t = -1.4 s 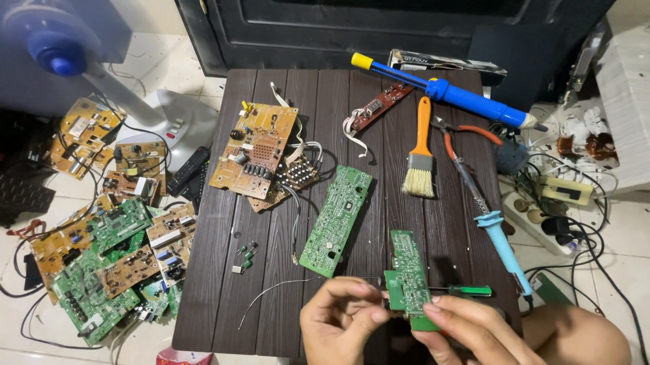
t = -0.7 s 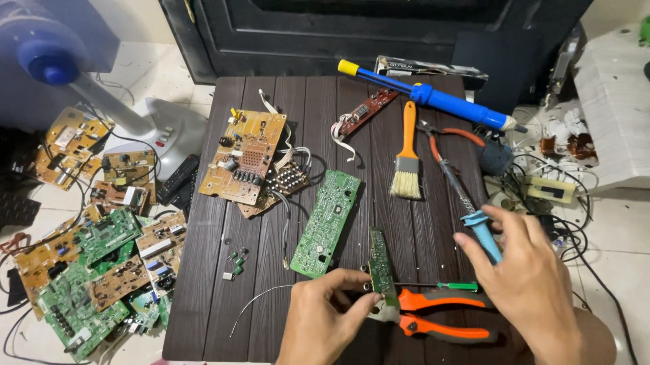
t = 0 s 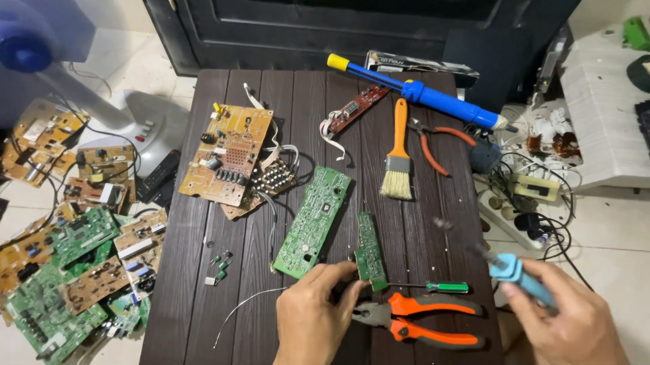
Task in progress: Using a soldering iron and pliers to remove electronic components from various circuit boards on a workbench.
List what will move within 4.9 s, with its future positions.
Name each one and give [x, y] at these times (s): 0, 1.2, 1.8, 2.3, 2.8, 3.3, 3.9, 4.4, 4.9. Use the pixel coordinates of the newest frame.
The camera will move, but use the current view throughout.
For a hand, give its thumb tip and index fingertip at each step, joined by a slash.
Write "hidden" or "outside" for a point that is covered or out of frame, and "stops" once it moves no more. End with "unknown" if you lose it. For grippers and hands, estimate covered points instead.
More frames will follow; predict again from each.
soldering iron with light blue handle: [505, 268] [455, 273] [455, 275] [455, 271] [455, 272] [451, 269] stops
left hand: [357, 288]/[352, 270] [348, 280]/[347, 262] [348, 281]/[345, 261] [347, 281]/[346, 263] [348, 281]/[346, 263] [346, 282]/[345, 263] [346, 281]/[344, 264] [347, 282]/[344, 265] [350, 285]/[346, 263]
right hand: [510, 293]/[518, 268] [482, 288]/[460, 256] [482, 290]/[458, 258] [481, 285]/[455, 251] [481, 284]/[455, 251] [476, 282]/[452, 252] [473, 271]/[448, 245] stops

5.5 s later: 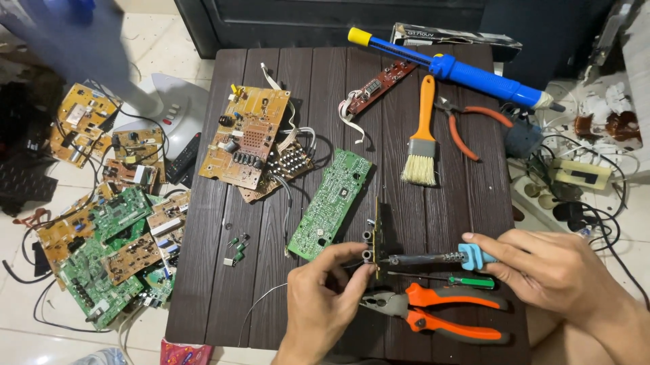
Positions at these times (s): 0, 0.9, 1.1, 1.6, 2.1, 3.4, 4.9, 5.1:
small green circuit board with jacks: [377, 243] [362, 251] [360, 251] [358, 249] [360, 249] [361, 247] [354, 252] [354, 252]
soldering iron with light blue handle: [469, 257] [461, 271] [461, 271] [459, 271] [456, 271] [463, 270] [464, 277] [463, 276]
left hand: [367, 272]/[361, 246] [350, 283]/[337, 258] [347, 277]/[336, 256] [344, 277]/[334, 256] [345, 277]/[336, 255] [350, 276]/[338, 255] [351, 287]/[329, 273] [351, 288]/[329, 274]
right hand: [494, 266]/[469, 239] [485, 282]/[464, 251] [485, 286]/[462, 252] [480, 289]/[458, 249] [479, 289]/[456, 250] [485, 287]/[463, 248] [479, 294]/[464, 254] [480, 294]/[464, 254]

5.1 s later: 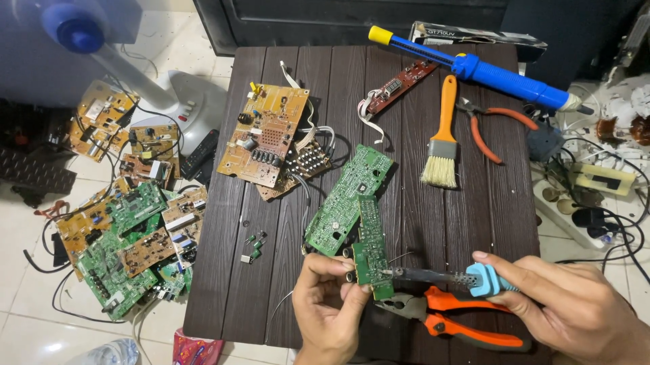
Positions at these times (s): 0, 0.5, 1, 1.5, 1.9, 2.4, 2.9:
right hand: [498, 298]/[482, 257] [506, 295]/[487, 255] [509, 297]/[489, 256] [513, 293]/[495, 256] [507, 299]/[491, 258] stops

